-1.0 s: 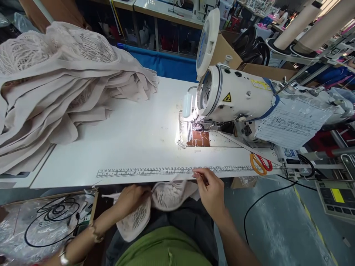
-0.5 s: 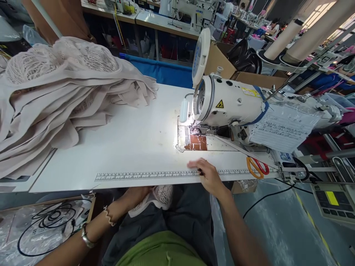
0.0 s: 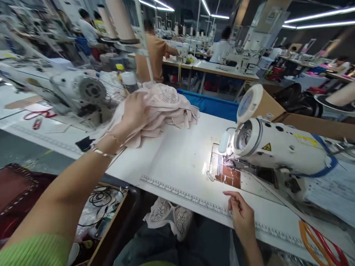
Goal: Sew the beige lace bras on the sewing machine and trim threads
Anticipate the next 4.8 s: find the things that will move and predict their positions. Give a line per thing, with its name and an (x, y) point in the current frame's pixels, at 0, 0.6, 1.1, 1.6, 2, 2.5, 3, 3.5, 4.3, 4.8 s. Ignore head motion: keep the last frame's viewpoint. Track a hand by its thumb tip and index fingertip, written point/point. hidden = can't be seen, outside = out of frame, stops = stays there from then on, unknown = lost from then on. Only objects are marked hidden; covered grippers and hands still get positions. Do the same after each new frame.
beige lace bra: (145, 100) (141, 91) (142, 83) (202, 176) (204, 181) (205, 181) (201, 187) (199, 181) (194, 189) (200, 189)
black thread snips: hidden hidden hidden hidden (214, 190) (216, 184) (202, 186) (206, 178) (198, 198) (210, 194)
left hand: (149, 108)/(152, 104) (128, 79)/(128, 84) (122, 71)/(124, 69) (182, 134)/(183, 120) (198, 191)/(195, 194) (198, 184)/(192, 194) (202, 189)/(187, 196) (194, 181)/(195, 191) (190, 165)/(178, 178) (180, 139)/(177, 132)
right hand: (229, 195)/(222, 194) (228, 196)/(222, 193) (230, 193)/(223, 187) (204, 198)/(197, 213) (204, 179)/(205, 192) (210, 175)/(209, 189) (190, 183)/(202, 193) (198, 175)/(200, 183) (188, 195)/(199, 207) (202, 190)/(209, 202)

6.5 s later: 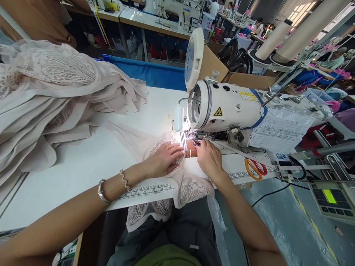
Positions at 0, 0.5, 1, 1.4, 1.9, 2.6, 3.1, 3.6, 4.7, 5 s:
beige lace bra: (177, 174) (177, 174) (177, 174) (177, 174) (177, 174) (175, 177) (195, 169) (194, 164) (191, 167) (191, 167)
black thread snips: (197, 143) hidden hidden hidden hidden (191, 183) (197, 151) hidden (190, 154) (189, 154)
left hand: (177, 162)/(184, 156) (177, 163)/(183, 157) (177, 163)/(183, 157) (177, 163)/(183, 157) (177, 164)/(183, 158) (173, 152)/(179, 153) (189, 169)/(195, 157) (187, 155)/(188, 155) (188, 162)/(188, 147) (187, 160)/(188, 146)
right hand: (198, 145)/(200, 147) (189, 142)/(194, 147) (193, 144)/(195, 149) (189, 143)/(194, 148) (190, 143)/(193, 148) (192, 178)/(193, 183) (201, 149)/(199, 152) (192, 146)/(197, 147) (195, 148)/(188, 142) (195, 151)/(187, 143)

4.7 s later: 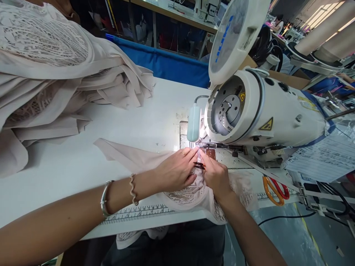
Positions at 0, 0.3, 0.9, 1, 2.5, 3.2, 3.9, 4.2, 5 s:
beige lace bra: (200, 183) (200, 183) (201, 181) (201, 181) (195, 184) (197, 175) (198, 168) stops
black thread snips: (200, 166) (198, 165) (198, 163) (198, 163) (207, 185) (208, 169) (208, 164) (207, 162) (211, 168)
left hand: (196, 175)/(197, 157) (196, 173)/(198, 155) (196, 171)/(197, 151) (197, 171)/(196, 151) (193, 175)/(198, 167) (198, 173)/(191, 173) (200, 175)/(196, 159) (200, 173)/(195, 159) (198, 170)/(192, 162)
right hand: (207, 160)/(198, 150) (206, 162)/(197, 151) (206, 160)/(197, 148) (206, 160)/(197, 148) (206, 177)/(208, 186) (212, 168)/(199, 153) (214, 163)/(198, 151) (213, 157)/(198, 151) (220, 165)/(201, 156)

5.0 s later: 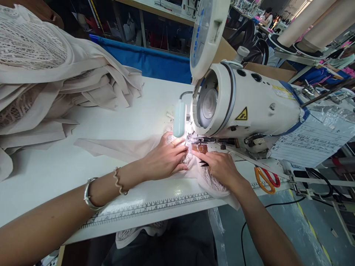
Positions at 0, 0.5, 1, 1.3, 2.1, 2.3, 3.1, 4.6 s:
beige lace bra: (192, 162) (192, 158) (192, 156) (190, 153) (187, 149) (186, 148) (186, 148) (180, 144)
black thread snips: (204, 163) (205, 158) (204, 161) (202, 157) (203, 160) (202, 159) (201, 154) (200, 157)
left hand: (189, 165)/(184, 158) (190, 162)/(187, 152) (189, 161)/(189, 149) (188, 159)/(187, 145) (175, 145)/(183, 150) (177, 143)/(182, 149) (182, 162)/(188, 150) (187, 158)/(191, 159)
right hand: (212, 159)/(193, 152) (212, 157)/(199, 148) (211, 154)/(194, 150) (210, 152)/(194, 147) (209, 157)/(194, 145) (209, 156)/(196, 147) (205, 152)/(195, 148) (205, 154)/(191, 146)

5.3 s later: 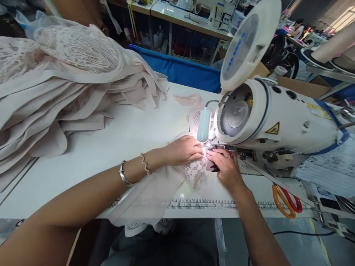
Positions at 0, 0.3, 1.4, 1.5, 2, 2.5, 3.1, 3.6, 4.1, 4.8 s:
beige lace bra: (193, 139) (192, 136) (190, 134) (190, 132) (191, 131) (190, 128) (189, 124) (185, 119) (193, 108) (193, 108)
beige lace bra: (44, 56) (44, 56) (44, 56) (44, 56) (44, 56) (44, 56) (44, 56) (44, 56) (22, 49) outside
black thread snips: (215, 168) (214, 169) (215, 173) (215, 173) (217, 174) (218, 173) (219, 169) (218, 171) (212, 186) (213, 184)
left hand: (203, 155)/(200, 157) (199, 152)/(194, 159) (195, 151)/(198, 158) (196, 151)/(198, 158) (200, 157)/(199, 160) (196, 156)/(206, 160) (190, 147)/(202, 152) (190, 139)/(191, 139) (61, 70)/(57, 65) outside
right hand: (220, 161)/(205, 156) (217, 160)/(203, 155) (213, 161)/(205, 162) (216, 161)/(205, 161) (213, 161)/(208, 165) (216, 161)/(210, 166) (224, 161)/(210, 161) (222, 162)/(210, 163) (217, 184)/(207, 178) (214, 181)/(207, 176)

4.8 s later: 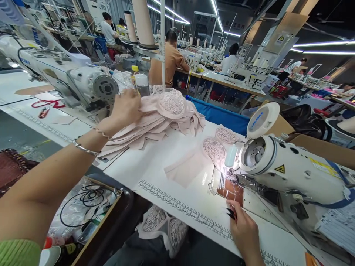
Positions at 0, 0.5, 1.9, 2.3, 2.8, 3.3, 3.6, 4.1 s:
beige lace bra: (151, 106) (203, 199) (208, 201) (208, 206) (204, 204) (213, 210) (229, 226) (232, 209)
black thread snips: (231, 214) (224, 229) (204, 205) (203, 216) (210, 216) (212, 220) (236, 222) (230, 188)
left hand: (139, 109)/(138, 109) (189, 157)/(201, 151) (203, 212)/(197, 221) (193, 176)/(186, 190) (195, 179)/(182, 192) (185, 151)/(180, 137) (218, 217)/(227, 217) (224, 186)/(223, 193)
right hand: (233, 210)/(226, 204) (205, 220)/(196, 240) (205, 199)/(203, 205) (197, 210)/(206, 226) (201, 211)/(209, 224) (210, 220)/(208, 226) (232, 229)/(241, 234) (229, 187)/(229, 188)

